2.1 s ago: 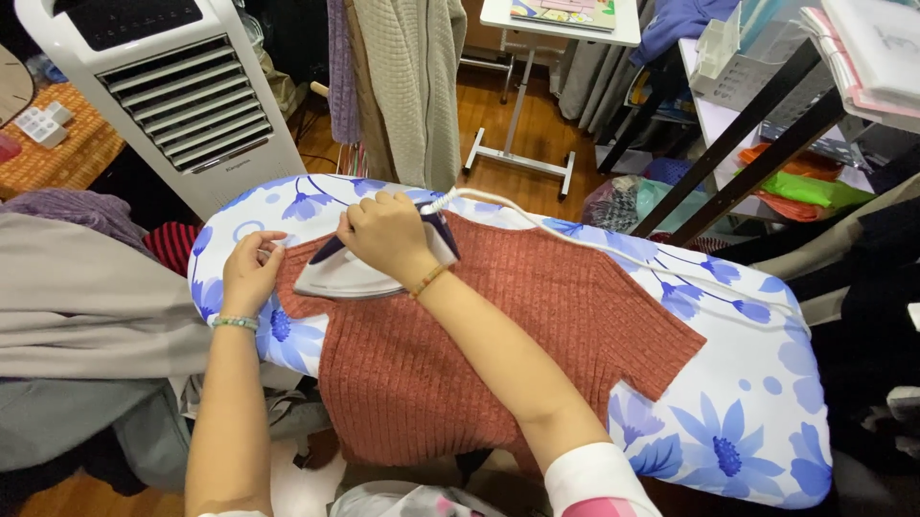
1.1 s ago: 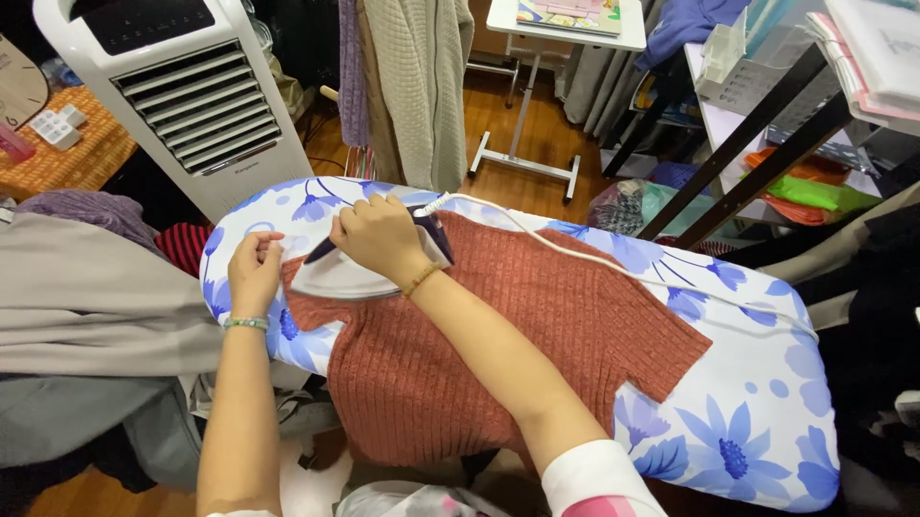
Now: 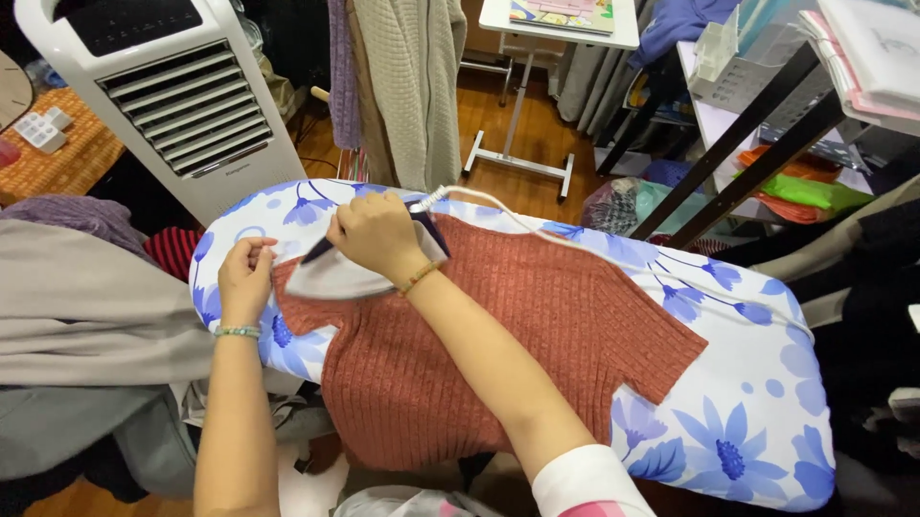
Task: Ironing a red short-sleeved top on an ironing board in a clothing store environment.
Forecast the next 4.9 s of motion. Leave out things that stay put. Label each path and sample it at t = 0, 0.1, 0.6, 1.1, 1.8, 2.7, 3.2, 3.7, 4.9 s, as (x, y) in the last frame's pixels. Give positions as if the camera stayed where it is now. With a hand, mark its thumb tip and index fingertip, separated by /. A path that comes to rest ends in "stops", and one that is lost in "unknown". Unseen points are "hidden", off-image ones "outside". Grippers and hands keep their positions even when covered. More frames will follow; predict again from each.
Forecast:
white and purple iron: (368, 263) (371, 252) (374, 255) (377, 254) (395, 266) (439, 249) (472, 264) (504, 269) (597, 268)
left hand: (265, 250)/(274, 244) (267, 249)/(274, 243) (268, 247)/(273, 242) (275, 247)/(278, 244) (285, 250)/(281, 247) (305, 260)/(292, 262) (305, 258)/(294, 261) (303, 258)/(294, 261) (289, 255)/(283, 263)
right hand: (338, 216)/(352, 224) (342, 208)/(356, 217) (346, 210)/(360, 219) (351, 211)/(365, 219) (365, 221)/(382, 227) (424, 207)/(435, 219) (463, 222)/(477, 236) (500, 226)/(513, 239) (613, 219)/(620, 243)

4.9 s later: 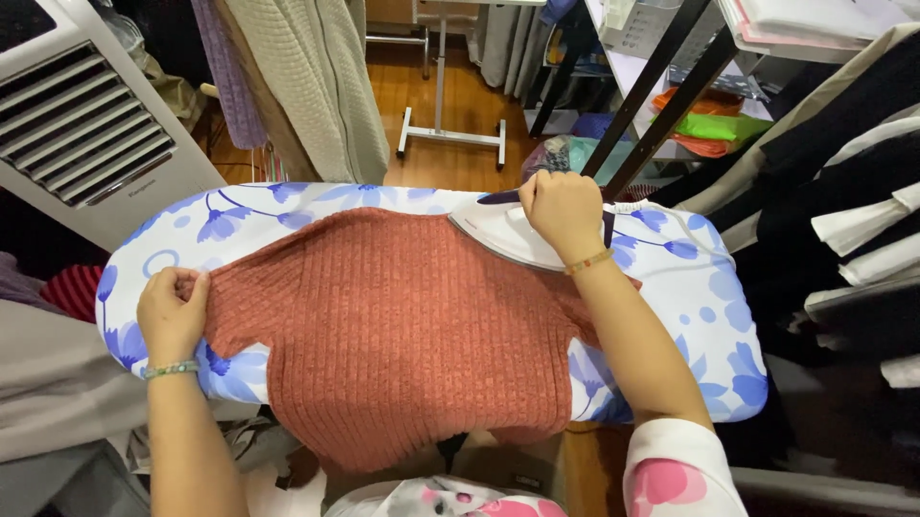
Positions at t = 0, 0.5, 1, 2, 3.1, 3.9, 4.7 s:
white and purple iron: (529, 233) (538, 232) (531, 259) (516, 284) (524, 311) (712, 221) (745, 256)
right hand: (536, 181)/(547, 203) (546, 182)/(556, 206) (536, 213)/(550, 235) (518, 238)/(533, 257) (529, 265)/(544, 288) (780, 217)/(767, 234) (801, 272)/(776, 283)

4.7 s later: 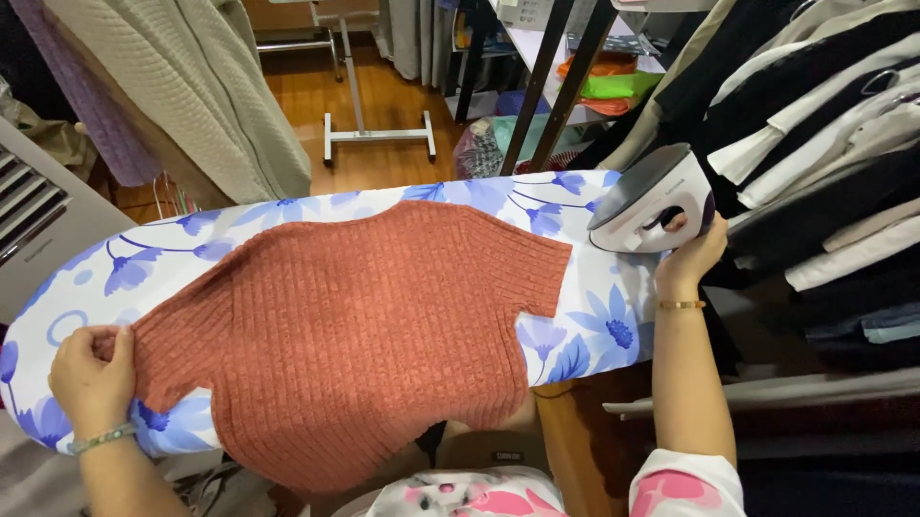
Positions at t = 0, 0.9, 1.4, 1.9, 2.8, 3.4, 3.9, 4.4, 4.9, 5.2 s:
white and purple iron: (654, 205) (650, 244) (648, 248) (648, 248) (648, 248) (648, 248) (648, 248) (649, 246) (650, 244) (550, 222)
red ribbed short-sleeved top: (367, 336) (367, 336) (367, 336) (364, 327) (397, 302) stops
left hand: (124, 329)/(120, 339) (124, 330)/(122, 340) (192, 300)/(157, 286) (208, 274)/(199, 266) (231, 188)/(222, 175) (322, 252)/(319, 221) (318, 251)/(312, 219) (309, 246)/(301, 213) (286, 245)/(277, 214) (285, 248)/(276, 218)
right hand: (702, 212)/(683, 226) (635, 207)/(676, 219) (510, 223)/(531, 199) (479, 203)/(482, 200) (497, 170)/(510, 164) (441, 208)/(441, 182) (459, 201)/(463, 170) (633, 200)/(662, 191) (627, 208)/(666, 225) (520, 197)/(559, 188)

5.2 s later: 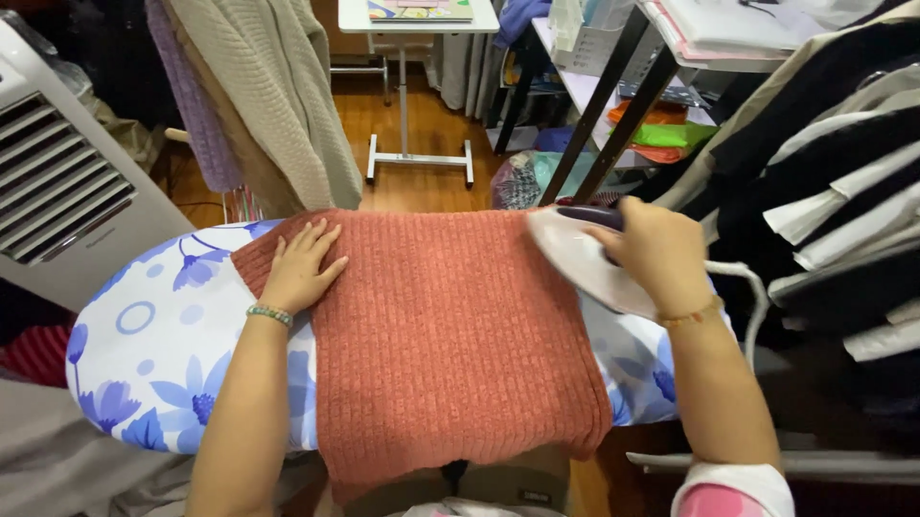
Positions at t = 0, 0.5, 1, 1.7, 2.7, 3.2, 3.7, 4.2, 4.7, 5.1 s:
white and purple iron: (611, 260) (450, 258) (445, 268) (446, 265) (436, 290) (438, 273) (423, 310) (443, 268) (422, 294) (410, 293)
left hand: (346, 259)/(340, 229) (335, 257)/(337, 229) (335, 260)/(335, 229) (335, 260)/(336, 229) (333, 260)/(335, 228) (332, 260)/(334, 229) (333, 260)/(334, 230) (334, 259)/(333, 231) (333, 260)/(333, 231) (320, 252)/(326, 228)
right hand: (588, 234)/(627, 228) (429, 249)/(460, 225) (433, 259)/(459, 232) (431, 256)/(456, 232) (424, 290)/(442, 258) (422, 266)/(448, 240) (410, 312)/(432, 278) (424, 259)/(454, 236) (407, 288)/(435, 259) (396, 292)/(413, 260)

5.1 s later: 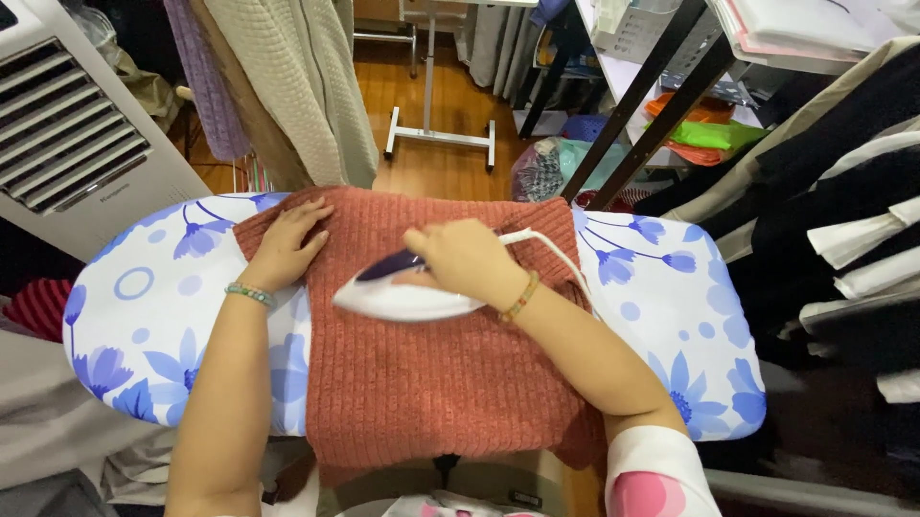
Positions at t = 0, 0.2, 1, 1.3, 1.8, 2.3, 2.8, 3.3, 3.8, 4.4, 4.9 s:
white and purple iron: (417, 284) (405, 298) (411, 298) (434, 257) (406, 307) (438, 247) (422, 240) (423, 251) (440, 233) (400, 286) (396, 306)
right hand: (401, 284)/(422, 251) (389, 300)/(412, 264) (395, 300)/(418, 265) (410, 245)/(443, 222) (390, 311)/(412, 273) (413, 234)/(445, 211) (396, 226)/(430, 203) (399, 243)/(431, 214) (417, 221)/(449, 197) (381, 287)/(399, 249) (378, 311)/(395, 270)

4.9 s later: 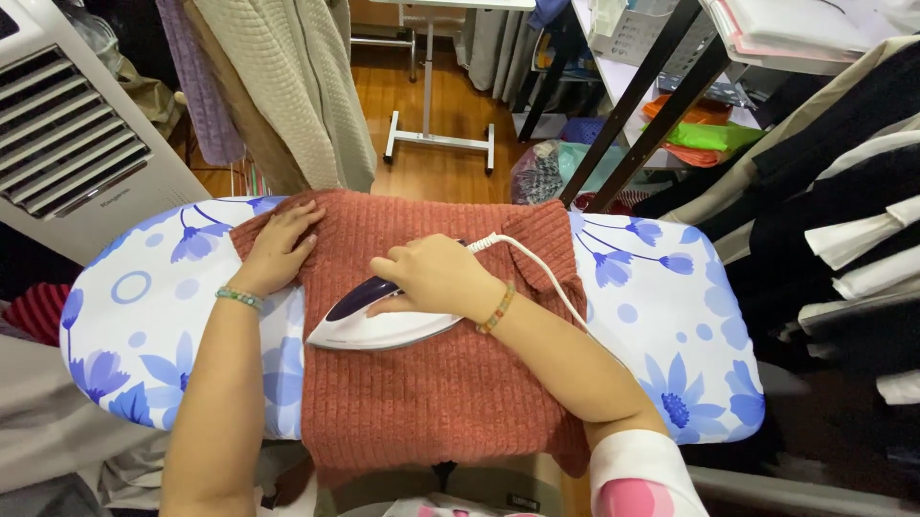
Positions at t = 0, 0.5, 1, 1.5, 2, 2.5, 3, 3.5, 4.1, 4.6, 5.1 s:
white and purple iron: (390, 310) (409, 274) (409, 306) (486, 252) (477, 286) (489, 276) (490, 281) (486, 305) (490, 313) (511, 294) (524, 314)
right hand: (371, 315)/(388, 274) (385, 271)/(413, 241) (391, 308)/(418, 275) (467, 239)/(502, 222) (465, 284)/(495, 256) (474, 268)/(507, 246) (474, 272)/(509, 252) (477, 302)/(505, 275) (482, 311)/(512, 284) (498, 283)/(532, 265) (511, 299)/(549, 283)

